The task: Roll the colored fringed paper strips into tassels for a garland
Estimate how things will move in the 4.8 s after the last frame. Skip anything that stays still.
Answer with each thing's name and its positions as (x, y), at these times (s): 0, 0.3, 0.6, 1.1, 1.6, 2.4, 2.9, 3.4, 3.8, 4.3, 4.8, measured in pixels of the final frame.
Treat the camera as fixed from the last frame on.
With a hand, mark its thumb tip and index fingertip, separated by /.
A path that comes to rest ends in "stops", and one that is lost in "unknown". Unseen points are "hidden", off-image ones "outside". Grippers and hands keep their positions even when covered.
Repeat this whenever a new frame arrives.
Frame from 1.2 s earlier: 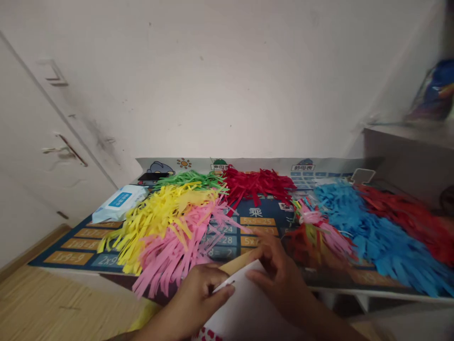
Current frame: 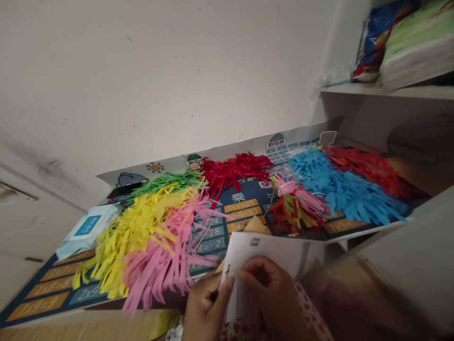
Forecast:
white instruction sheet with garland picture: (266, 275) (266, 276) (263, 283) (269, 280) (263, 277) (225, 264) (227, 230) (229, 209) (234, 208) (240, 198) (240, 203)
tan paper envelope: (254, 229) (254, 229) (252, 235) (249, 231) (247, 232) (217, 223) (183, 202) (188, 196) stops
multicolored paper tassel bundle: (295, 204) (295, 204) (295, 204) (295, 204) (295, 204) (295, 204) (295, 204) (294, 198) (294, 195) (262, 234) (288, 230)
left hand: (233, 279)/(240, 288) (236, 283)/(242, 289) (229, 285)/(232, 299) (221, 278)/(221, 298) (214, 274)/(211, 298) (168, 266)/(172, 276) (172, 216)/(174, 208) (218, 240)/(232, 225) (241, 232)/(243, 216) (238, 218)/(244, 203) (248, 230)/(255, 215)
right hand: (242, 272)/(244, 276) (242, 273)/(243, 281) (260, 258)/(269, 252) (251, 269)/(242, 258) (240, 312)/(234, 301) (285, 250)/(282, 246) unknown

